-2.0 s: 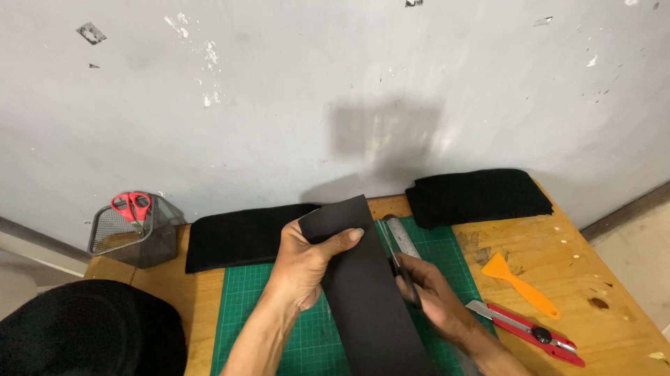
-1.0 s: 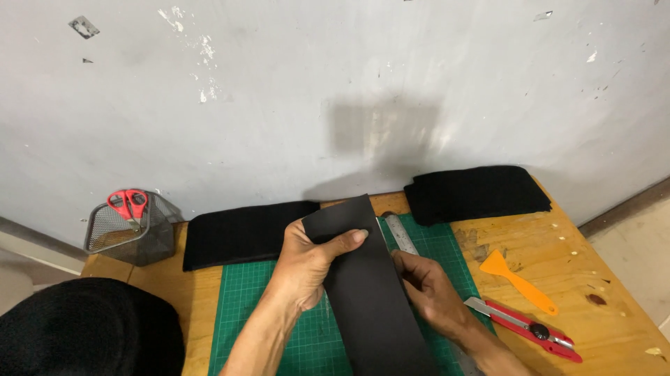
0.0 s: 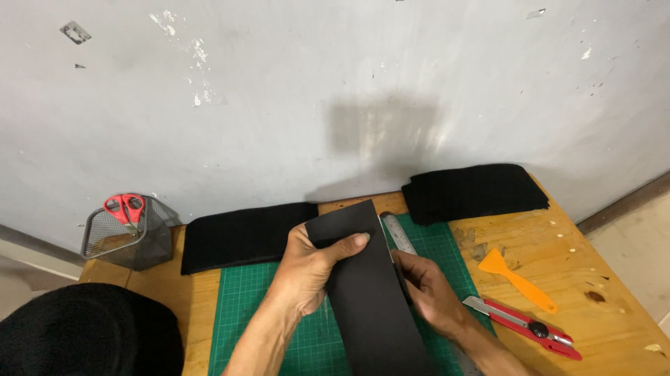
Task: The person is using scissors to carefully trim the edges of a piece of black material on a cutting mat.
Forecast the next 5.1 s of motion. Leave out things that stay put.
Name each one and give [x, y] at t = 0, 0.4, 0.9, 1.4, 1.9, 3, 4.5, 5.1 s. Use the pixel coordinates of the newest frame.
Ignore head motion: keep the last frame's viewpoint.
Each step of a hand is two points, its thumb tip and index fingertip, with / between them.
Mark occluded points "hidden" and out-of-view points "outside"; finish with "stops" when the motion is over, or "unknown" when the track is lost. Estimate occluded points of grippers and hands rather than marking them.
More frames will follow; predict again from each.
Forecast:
black fabric strip: [367, 301] [370, 303] [369, 302] [371, 304] [369, 303] [370, 303] [361, 280] [369, 293]
black-handled scissors: [396, 264] [397, 263] [399, 263] [397, 260] [398, 261] [396, 260] [405, 251] [409, 248]
left hand: [367, 239]/[361, 226] [367, 238]/[362, 230] [369, 239]/[367, 227] [373, 242]/[371, 232] [372, 241]/[370, 231] [368, 235]/[370, 231] [339, 217]/[341, 224] [369, 244]/[359, 225]
right hand: [388, 270]/[371, 276] [390, 266]/[370, 271] [394, 266]/[367, 255] [391, 260]/[387, 280] [392, 261]/[375, 272] [391, 264]/[378, 277] [386, 267]/[398, 256] [389, 265]/[402, 251]

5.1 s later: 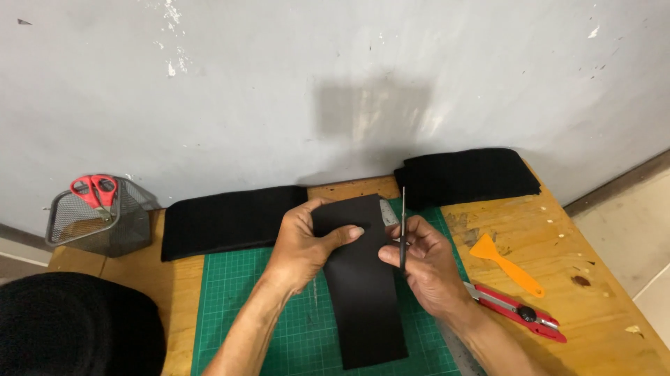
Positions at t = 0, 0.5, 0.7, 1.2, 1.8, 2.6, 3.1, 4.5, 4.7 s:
black fabric strip: [362, 282] [354, 272] [353, 280] [335, 283] [355, 241] [358, 226] [304, 208] [329, 213] [316, 209]
black-handled scissors: [403, 234] [399, 234] [425, 218] [410, 228] [425, 213] [423, 220] [388, 256] [422, 214] [419, 216]
left hand: [363, 231]/[353, 211] [345, 208]/[348, 195] [368, 236]/[368, 229] [358, 232]/[355, 230] [357, 221]/[342, 216] [396, 247]/[392, 224] [346, 208]/[338, 202] [296, 192]/[291, 186] [261, 174]/[259, 186]
right hand: [383, 252]/[396, 238] [379, 255]/[392, 243] [400, 239]/[409, 229] [389, 249]/[402, 235] [396, 229]/[414, 223] [401, 238]/[419, 232] [388, 261]/[379, 279] [405, 230]/[423, 230] [403, 233]/[418, 230]

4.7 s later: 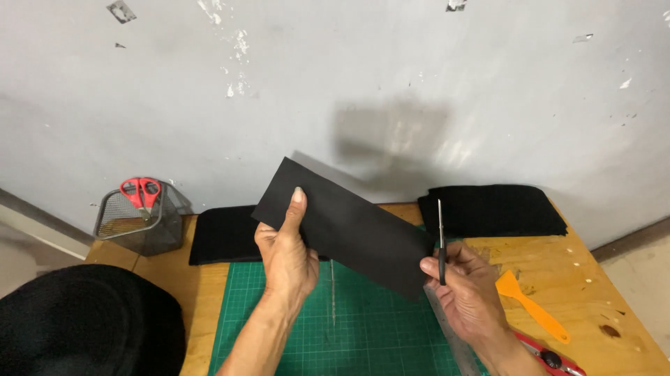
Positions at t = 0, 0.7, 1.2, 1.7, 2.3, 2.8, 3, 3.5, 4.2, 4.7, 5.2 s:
black fabric strip: [343, 229] [380, 288] [383, 320] [380, 274] [386, 245] [335, 223] [322, 218] [342, 234] [375, 234] [380, 242] [379, 241]
black-handled scissors: [442, 245] [470, 242] [443, 258] [448, 242] [441, 249] [444, 257] [419, 270] [411, 280] [475, 244] [445, 255] [472, 250]
left hand: [298, 191]/[294, 202] [393, 255]/[395, 247] [411, 298]/[402, 299] [353, 212]/[347, 208] [407, 272]/[397, 238] [366, 220]/[355, 212] [371, 224]/[339, 208] [394, 239]/[371, 230] [403, 253]/[392, 229] [415, 266]/[406, 243] [405, 263]/[401, 248]
right hand: [425, 261]/[440, 259] [449, 258]/[443, 251] [424, 276]/[431, 269] [430, 260]/[445, 254] [420, 263]/[438, 262] [438, 271]/[422, 274] [413, 283]/[399, 290] [424, 295]/[403, 313] [449, 258]/[443, 254] [425, 265]/[432, 256] [446, 260]/[442, 258]

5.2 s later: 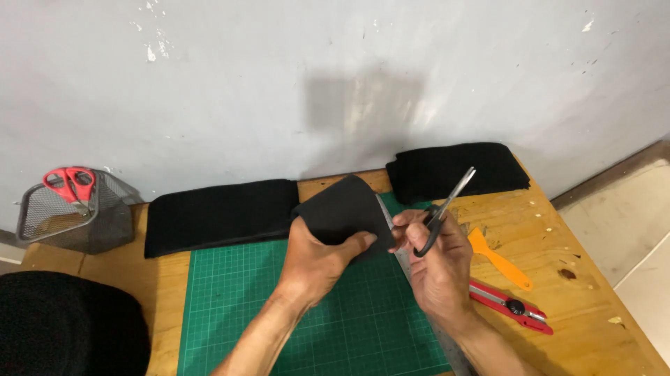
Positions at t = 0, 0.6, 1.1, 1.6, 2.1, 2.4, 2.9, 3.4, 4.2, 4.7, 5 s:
black fabric strip: [343, 214] [348, 219] [287, 190] [294, 195] [294, 196] [296, 194] [306, 199] [280, 172] [346, 212] [361, 271] [349, 276]
black-handled scissors: [439, 215] [420, 212] [374, 252] [369, 256] [367, 256] [368, 252] [371, 253] [385, 241] [413, 209] [405, 224] [377, 243]
left hand: [372, 234]/[367, 219] [376, 233]/[367, 218] [321, 202]/[311, 186] [329, 203]/[318, 191] [329, 203]/[320, 192] [337, 210]/[323, 206] [344, 215]/[332, 209] [323, 200]/[299, 179] [335, 266]/[330, 264] [320, 227]/[351, 209] [270, 172]/[307, 164]
right hand: [413, 228]/[410, 226] [399, 230]/[398, 229] [370, 268]/[364, 282] [364, 275]/[361, 284] [374, 269]/[369, 290] [368, 267]/[366, 287] [366, 270]/[369, 287] [386, 262]/[374, 275] [402, 226]/[383, 227] [384, 252]/[385, 244] [363, 264]/[379, 256]

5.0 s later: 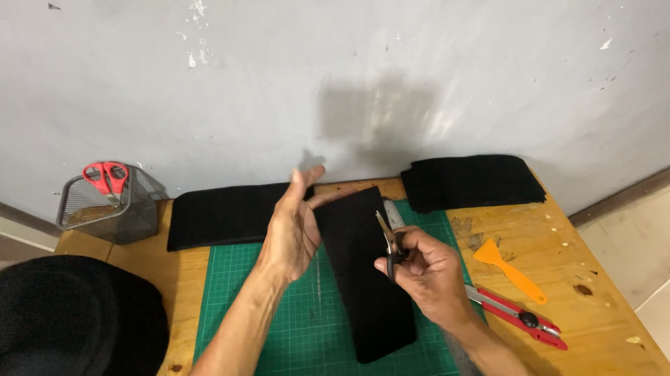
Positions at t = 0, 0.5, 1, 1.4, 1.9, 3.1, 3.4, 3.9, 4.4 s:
black fabric strip: [364, 276] [365, 275] [364, 280] [366, 284] [364, 281] [369, 282] [365, 284] [369, 285] [371, 289]
black-handled scissors: [392, 245] [388, 252] [395, 250] [401, 234] [396, 246] stops
left hand: [294, 171]/[327, 166] [364, 211]/[319, 180] [359, 207]/[349, 202] [369, 211]/[363, 206] [368, 213]/[362, 203] [371, 217]/[365, 205] [372, 218]/[365, 207] [373, 214]/[364, 211] [375, 215]/[368, 214]
right hand: [377, 265]/[394, 258] [377, 266]/[396, 262] [378, 274]/[389, 262] [394, 250]/[384, 246] [388, 258]/[371, 260] [391, 260]/[364, 241] [390, 256]/[373, 263] [390, 259]/[363, 250] [388, 257]/[368, 252]

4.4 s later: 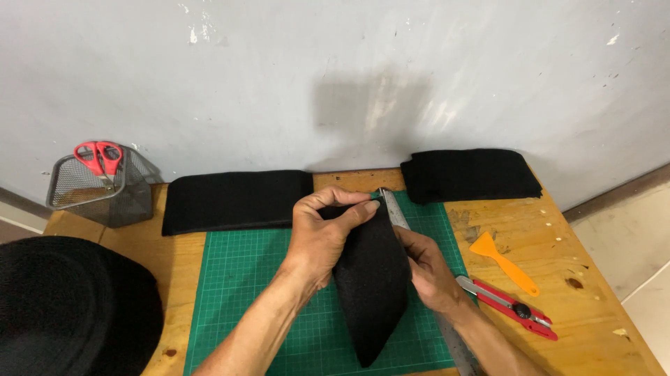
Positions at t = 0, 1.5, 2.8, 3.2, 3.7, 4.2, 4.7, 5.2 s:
black fabric strip: [371, 279] [367, 279] [379, 267] [373, 251] [375, 264] [362, 288] [361, 291] [333, 286]
black-handled scissors: [396, 236] [392, 232] [419, 210] [429, 208] [424, 224] [433, 200] stops
left hand: [377, 204]/[369, 204] [373, 202]/[361, 205] [362, 200]/[356, 190] [374, 227]/[382, 212] [364, 198]/[362, 195] [385, 227]/[379, 221] [395, 226]/[379, 223] [349, 216]/[353, 211]
right hand: [389, 247]/[368, 242] [384, 246]/[390, 265] [394, 228]/[417, 210] [402, 229]/[411, 217] [396, 241]/[420, 216] [408, 219]/[436, 202] [406, 217]/[426, 205] [410, 210]/[427, 203]

